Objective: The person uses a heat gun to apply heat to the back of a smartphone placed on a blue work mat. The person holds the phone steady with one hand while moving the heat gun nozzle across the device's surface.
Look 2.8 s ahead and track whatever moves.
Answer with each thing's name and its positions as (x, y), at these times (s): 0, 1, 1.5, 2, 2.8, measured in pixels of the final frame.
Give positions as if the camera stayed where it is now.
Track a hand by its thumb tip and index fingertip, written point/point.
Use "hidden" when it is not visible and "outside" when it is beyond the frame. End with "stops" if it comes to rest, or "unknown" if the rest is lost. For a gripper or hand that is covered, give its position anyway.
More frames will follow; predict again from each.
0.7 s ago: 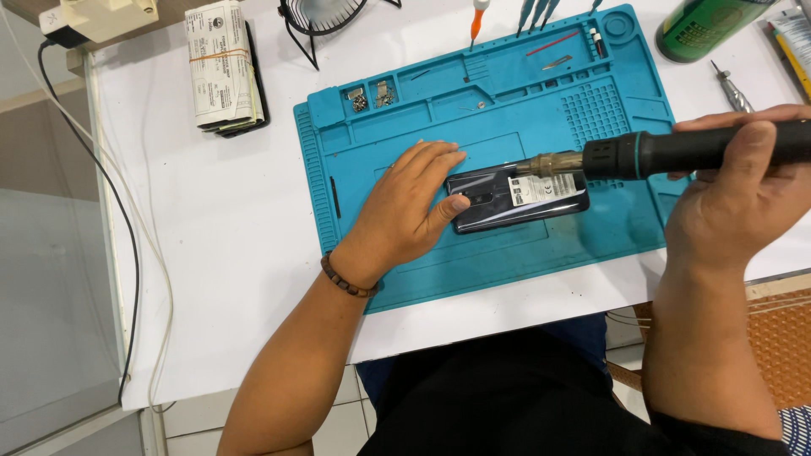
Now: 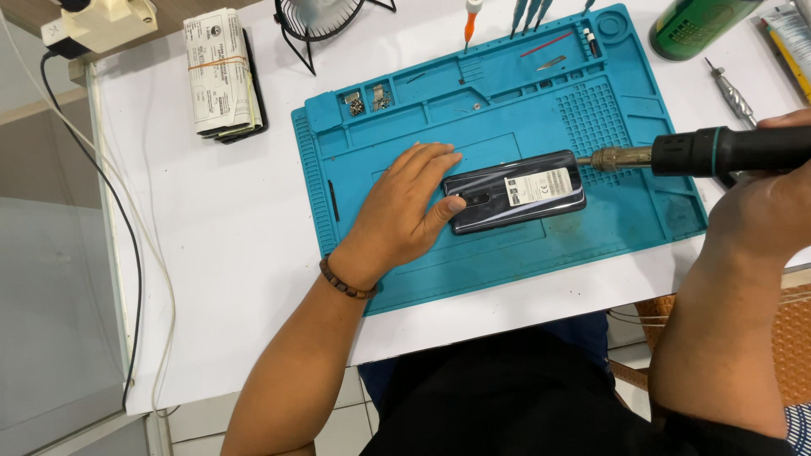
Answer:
black and teal heat gun: (741, 149) (689, 187) (633, 177) (685, 150) (645, 178)
right hand: outside/(769, 138) (778, 145)/(738, 156) (684, 151)/(681, 142) (772, 122)/(730, 127) (702, 141)/(694, 143)

